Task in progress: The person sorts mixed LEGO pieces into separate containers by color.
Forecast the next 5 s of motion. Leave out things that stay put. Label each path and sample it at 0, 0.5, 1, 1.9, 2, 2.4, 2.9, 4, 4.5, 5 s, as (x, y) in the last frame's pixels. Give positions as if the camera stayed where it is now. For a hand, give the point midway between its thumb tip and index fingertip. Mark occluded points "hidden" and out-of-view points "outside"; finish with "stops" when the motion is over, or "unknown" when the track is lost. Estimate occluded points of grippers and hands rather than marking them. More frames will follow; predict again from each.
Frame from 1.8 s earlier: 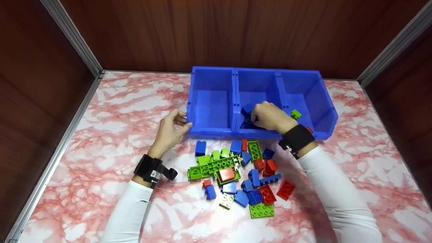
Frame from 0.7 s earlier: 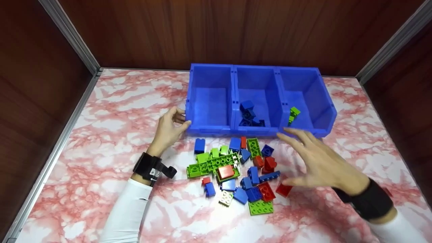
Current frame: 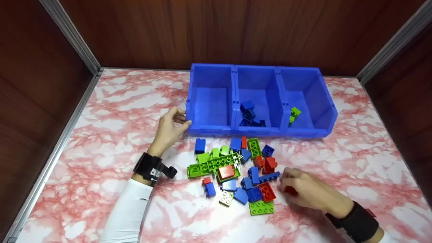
flat red LEGO plate: (290, 191) (295, 187) (287, 163) (215, 113) hidden hidden hidden hidden (217, 118) (217, 118)
right hand: (286, 191) (292, 189) (284, 163) (221, 117) (218, 115) (215, 112) (213, 114) (202, 140) (200, 149) (206, 148)

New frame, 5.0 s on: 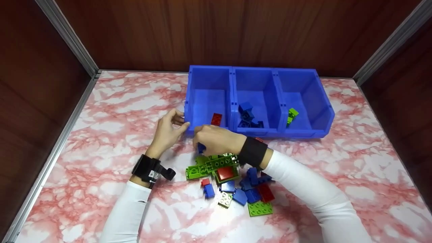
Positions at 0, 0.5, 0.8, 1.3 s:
blue LEGO brick: (201, 148) (222, 139) (244, 124) (251, 110)
right hand: (204, 149) (222, 142) (243, 126) (250, 113)

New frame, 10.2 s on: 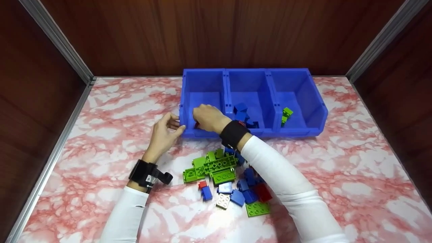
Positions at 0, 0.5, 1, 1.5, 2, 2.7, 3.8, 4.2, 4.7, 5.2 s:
small red LEGO brick: (254, 163) (254, 163) (254, 163) (254, 163) (254, 163) (244, 147) (191, 119) (191, 120) (189, 125) (189, 125)
right hand: (201, 122) (197, 118) (217, 129) (250, 150) (256, 163) (246, 148) (194, 121) (194, 122) (196, 123) (206, 121)

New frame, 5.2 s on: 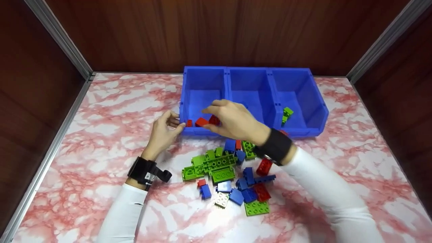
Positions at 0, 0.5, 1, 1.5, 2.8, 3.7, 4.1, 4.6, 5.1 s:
long blue LEGO plate: (265, 179) (265, 179) (265, 179) (261, 180) (253, 112) (250, 113) (254, 116) (258, 115) (258, 115)
right hand: (206, 119) (246, 143) (265, 164) (264, 179) (258, 112) (257, 111) (257, 115) (263, 147) (266, 167)

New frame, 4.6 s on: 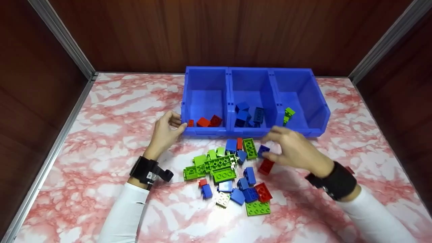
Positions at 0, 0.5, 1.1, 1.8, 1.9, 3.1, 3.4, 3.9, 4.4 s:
rectangular red LEGO brick: (266, 167) (266, 166) (267, 167) (251, 142) (240, 134) (199, 119) (204, 119) stops
right hand: (265, 147) (267, 168) (268, 170) (248, 145) (238, 136) (201, 118) (204, 112) (236, 127) (260, 147)

